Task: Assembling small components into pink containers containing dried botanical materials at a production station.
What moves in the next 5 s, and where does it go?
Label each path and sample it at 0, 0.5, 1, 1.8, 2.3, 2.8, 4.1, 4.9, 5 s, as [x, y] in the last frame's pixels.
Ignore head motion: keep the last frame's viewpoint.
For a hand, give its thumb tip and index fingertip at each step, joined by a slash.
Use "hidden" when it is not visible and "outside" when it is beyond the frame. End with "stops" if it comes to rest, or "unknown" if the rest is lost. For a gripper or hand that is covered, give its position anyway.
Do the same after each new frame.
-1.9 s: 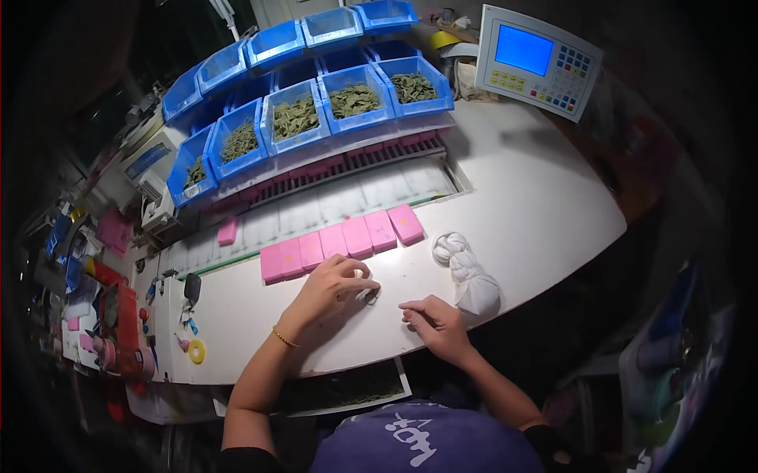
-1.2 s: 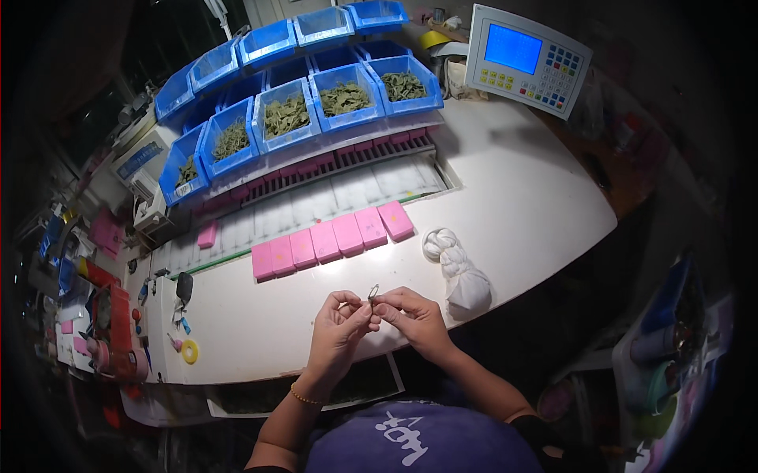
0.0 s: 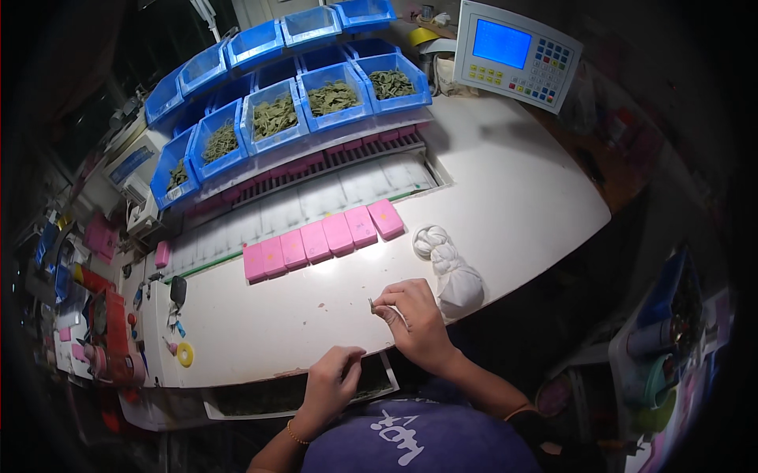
pink rubber mold with blue-yellow cavity: [386, 219] [386, 219] [386, 219] [386, 219] [386, 219] [386, 222] [355, 312] [356, 326] [356, 328]
thin green wax ring: [372, 305] [349, 320] [304, 312] [239, 205] hidden hidden hidden hidden hidden
left hand: [359, 358]/[359, 353] [355, 326]/[365, 317] [308, 320]/[322, 329] [241, 214]/[248, 220] [246, 194]/[241, 207] [339, 304]/[346, 317] [363, 331]/[351, 296] [366, 338]/[356, 310] [367, 339]/[357, 310]
right hand: [378, 310]/[381, 306] [368, 335]/[368, 326] [345, 330]/[345, 296] [399, 311]/[393, 303] [414, 301]/[408, 294] [382, 244]/[374, 195] [342, 335]/[354, 307] [361, 337]/[352, 307] [359, 325]/[352, 300]

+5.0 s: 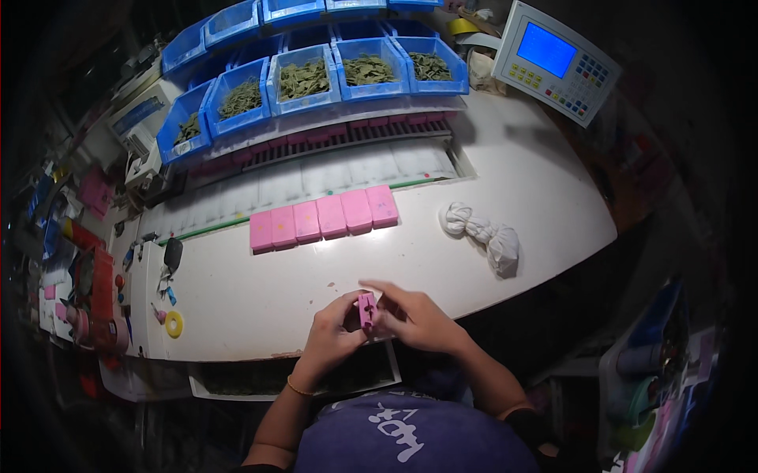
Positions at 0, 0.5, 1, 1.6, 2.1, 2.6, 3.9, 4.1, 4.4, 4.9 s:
pink rubber mold with blue-yellow cavity: [368, 312] [363, 309] [362, 309] [358, 310] [353, 310] [334, 313] [364, 333] stops
left hand: [375, 325]/[367, 293] [368, 326]/[361, 295] [368, 326]/[359, 295] [364, 321]/[358, 308] [350, 304]/[346, 304] [281, 279]/[339, 273] [332, 288]/[370, 301] [333, 288]/[370, 303] [336, 288]/[375, 306] [337, 286]/[375, 311]
right hand: [371, 309]/[364, 282] [368, 297]/[355, 289] [372, 294]/[358, 285] [368, 311]/[362, 283] [368, 316]/[360, 288] [361, 358]/[360, 331] [362, 316]/[369, 301] [367, 323]/[373, 311] [370, 321]/[370, 312] [373, 321]/[368, 312]

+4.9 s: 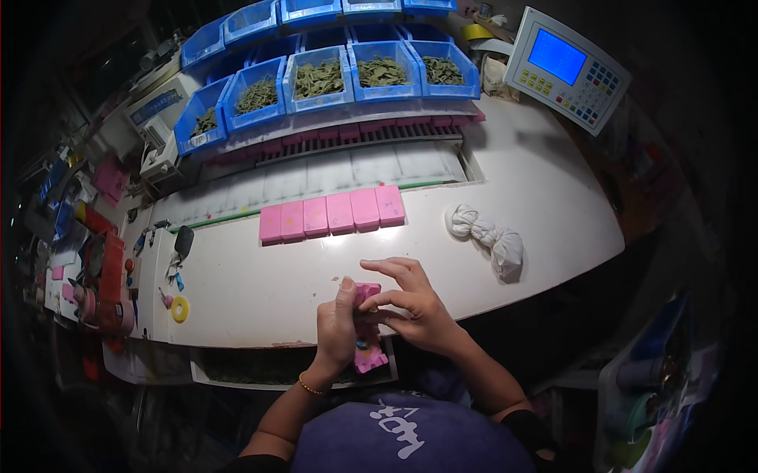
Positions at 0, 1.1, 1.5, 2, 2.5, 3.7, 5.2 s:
pink rubber mold with blue-yellow cavity: [367, 329] [337, 316] [336, 319] [351, 335] [338, 309] [308, 295] [224, 189]
knotted white cloth pouch: [491, 240] [491, 240] [465, 238] [374, 294] [443, 267] [474, 256] [474, 256]
left hand: [340, 280]/[376, 307] [307, 271]/[351, 288] [308, 269]/[353, 282] [328, 281]/[366, 301] [313, 265]/[353, 275] [309, 303]/[297, 284] [372, 278]/[372, 282]
right hand: [374, 317]/[368, 307] [405, 282]/[412, 254] [473, 267]/[455, 238] [398, 322]/[366, 309] [443, 312]/[416, 285] [404, 301]/[399, 294] [394, 304]/[390, 290]

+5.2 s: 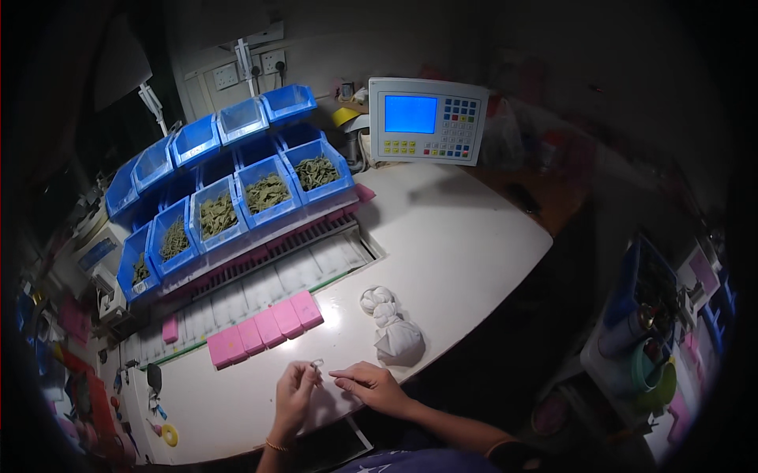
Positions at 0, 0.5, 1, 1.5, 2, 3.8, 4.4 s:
pink rubber mold with blue cavity: [307, 310] [307, 310] [307, 310] [307, 310] [307, 310] [317, 315] [327, 388]
thin green wax ring: [316, 364] [342, 369] [338, 379] [345, 369] [336, 374] hidden hidden
left hand: [313, 370]/[315, 373] [328, 384]/[337, 386] [333, 392]/[342, 390] [334, 418]/[332, 415] [323, 422]/[325, 421] [330, 331]/[308, 299] [340, 395]/[322, 368]
right hand: [340, 386]/[332, 375] [342, 383]/[334, 379] [343, 390]/[337, 381] [344, 380]/[341, 381] [338, 387]/[338, 388] [351, 361]/[350, 344] [337, 384]/[325, 364]

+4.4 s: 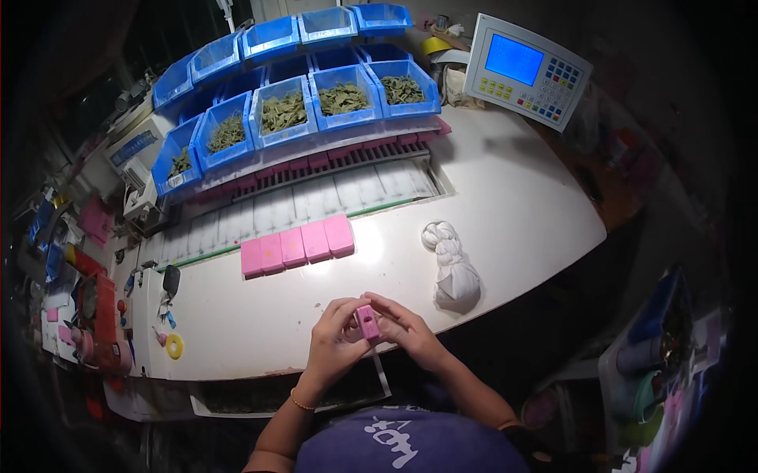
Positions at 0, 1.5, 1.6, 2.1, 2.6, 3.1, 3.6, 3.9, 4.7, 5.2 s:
pink rubber mold with blue cavity: [368, 324] [351, 347] [350, 347] [328, 332] [336, 337] [340, 319] [341, 325] [347, 326] stops
knotted white cloth pouch: [452, 267] [452, 267] [452, 267] [452, 267] [364, 319] [360, 342] [439, 249] stops
left hand: [377, 334]/[367, 300] [331, 303]/[361, 325] [336, 304]/[364, 326] [305, 285]/[341, 297] [315, 284]/[350, 298] [320, 288]/[347, 310] [347, 312]/[359, 314] [356, 329]/[353, 319] [373, 337]/[360, 317] [362, 343]/[359, 321]
right hand: [378, 322]/[369, 296] [362, 331]/[350, 317] [363, 330]/[355, 321] [388, 298]/[392, 269] [373, 343]/[351, 340] [386, 368]/[347, 357] [376, 324]/[376, 289] [364, 331]/[361, 315] [367, 334]/[361, 312] [374, 335]/[379, 298]

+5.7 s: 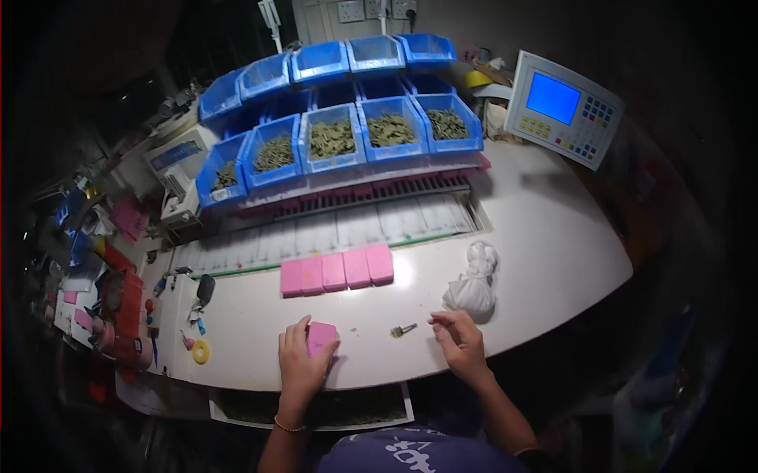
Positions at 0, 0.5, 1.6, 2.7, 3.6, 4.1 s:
pink rubber mold with blue cavity: [321, 339] [305, 224] [237, 244] stops
wide ornate green wax ring: [399, 331] [399, 331] [399, 331] [397, 332] [399, 351] [415, 335]
left hand: [332, 343]/[313, 323] [316, 230]/[302, 216] [306, 359]/[295, 340] [387, 350]/[401, 349] [396, 361]/[401, 363] [378, 394]/[372, 392]
right hand: [437, 328]/[434, 318] [435, 329]/[430, 323] [592, 129]/[602, 133] [403, 343]/[388, 335] [401, 358]/[400, 351] [413, 348]/[401, 348]

